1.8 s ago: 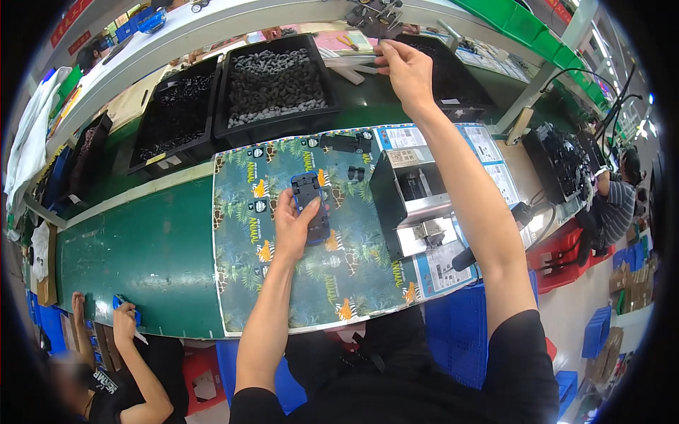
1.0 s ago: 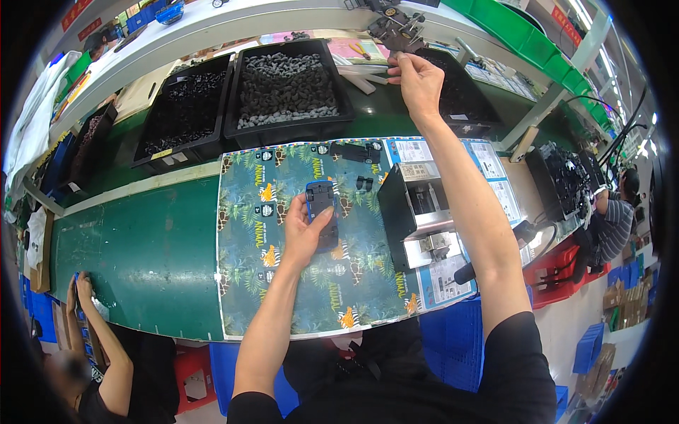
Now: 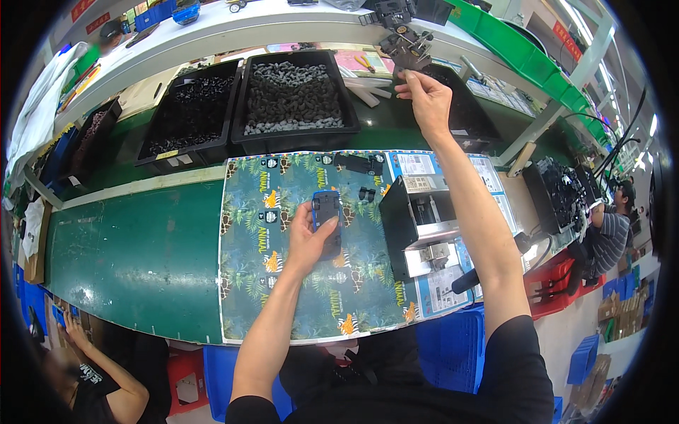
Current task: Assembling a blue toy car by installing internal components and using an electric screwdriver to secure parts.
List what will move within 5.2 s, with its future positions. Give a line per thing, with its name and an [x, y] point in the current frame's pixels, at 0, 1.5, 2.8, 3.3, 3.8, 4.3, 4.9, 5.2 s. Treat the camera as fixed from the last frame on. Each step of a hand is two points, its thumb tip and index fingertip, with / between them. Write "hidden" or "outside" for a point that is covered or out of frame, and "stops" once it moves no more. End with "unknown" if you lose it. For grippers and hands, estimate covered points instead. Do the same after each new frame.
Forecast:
blue toy car with black underside: [327, 224] [328, 223] [330, 224] [333, 234] [332, 232] [333, 233] [342, 326] [361, 371]
left hand: [334, 221]/[324, 207] [336, 221]/[327, 205] [339, 224]/[329, 200] [343, 229]/[337, 212] [340, 228]/[333, 212] [341, 228]/[335, 213] [346, 312]/[348, 298] [367, 361]/[366, 353]
right hand: [408, 74]/[401, 72] [409, 69]/[400, 70] [339, 200]/[343, 200] [343, 200]/[351, 209] [344, 202]/[347, 199] [344, 202]/[341, 198] [386, 295]/[383, 291] [386, 358]/[381, 356]

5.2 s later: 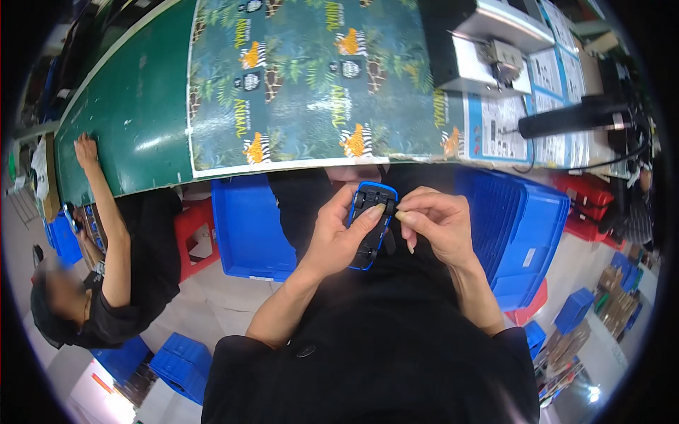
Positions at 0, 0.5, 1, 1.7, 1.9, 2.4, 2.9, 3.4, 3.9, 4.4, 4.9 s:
blue toy car with black underside: [369, 225] [383, 239] [383, 241] [375, 230] [383, 187] [401, 170] [401, 173] [404, 175] [398, 169] [367, 152] [361, 137]
black electric screwdriver: [573, 118] [573, 118] [573, 118] [573, 118] [584, 123] [616, 207] [567, 182] [560, 193] [624, 219] hidden [621, 96]
left hand: [379, 211]/[381, 198] [397, 232]/[396, 212] [394, 236]/[392, 215] [385, 213]/[387, 192] [390, 163]/[393, 151] [417, 142]/[415, 132] [422, 153]/[420, 137] [429, 162]/[428, 140] [415, 144]/[413, 134] [367, 115]/[375, 114] [379, 137]/[371, 91]
right hand: [407, 214]/[400, 208] [395, 224]/[398, 211] [392, 230]/[401, 209] [544, 178]/[557, 176] [592, 127]/[601, 114] [630, 204]/[617, 177] [542, 173]/[553, 158] [525, 211]/[537, 177] [613, 220]/[613, 194] [626, 99]/[627, 98] [580, 51]/[584, 62]

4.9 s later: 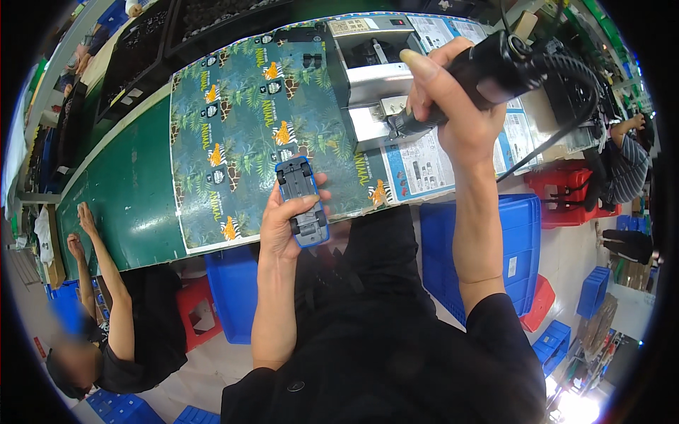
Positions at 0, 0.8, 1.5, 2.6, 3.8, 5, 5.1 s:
blue toy car with black underside: [302, 202] [312, 197] [318, 196] [261, 165] hidden hidden hidden
blue toy car with black underside: hidden hidden hidden hidden hidden [258, 188] [272, 196]
black electric screwdriver: [462, 87] [387, 221] [396, 230] [483, 161] [494, 166] [491, 154] [489, 151]
left hand: [313, 200]/[305, 164] [327, 196]/[308, 155] [331, 194]/[318, 157] [278, 197]/[261, 141] unknown
right hand: [413, 75]/[428, 79] [393, 227]/[386, 210] [367, 289]/[366, 244] [468, 136]/[475, 139] [480, 152]/[486, 151] [487, 136]/[493, 126] [486, 134]/[492, 120]

